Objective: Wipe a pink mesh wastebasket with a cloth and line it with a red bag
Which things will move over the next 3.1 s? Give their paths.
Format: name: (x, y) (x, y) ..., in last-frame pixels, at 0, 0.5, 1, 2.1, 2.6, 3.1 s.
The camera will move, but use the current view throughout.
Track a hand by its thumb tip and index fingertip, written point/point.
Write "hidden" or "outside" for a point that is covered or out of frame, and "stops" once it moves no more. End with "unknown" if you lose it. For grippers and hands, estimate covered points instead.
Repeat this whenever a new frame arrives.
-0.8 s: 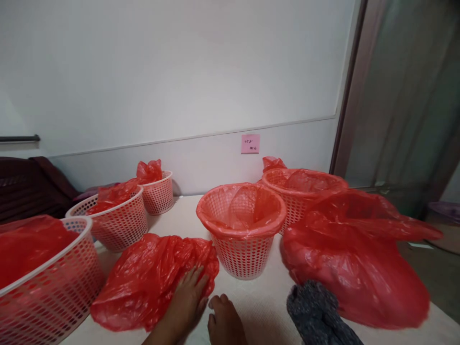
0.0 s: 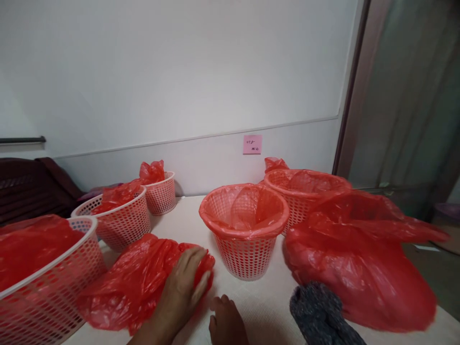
pink mesh wastebasket: (245, 244) (245, 246) (253, 275) (259, 288) (234, 271) hidden
red plastic liner bag: (244, 210) (244, 212) (257, 238) (236, 217) (204, 221) (262, 219)
left hand: (203, 270)/(207, 252) (220, 240)/(223, 237) (237, 279)/(228, 274) (181, 159)/(184, 170) (67, 156)/(71, 163) (208, 101)/(221, 121)
right hand: (219, 321)/(211, 311) (220, 321)/(211, 312) (216, 320)/(207, 309) (217, 330)/(207, 315) (210, 323)/(203, 302) unknown

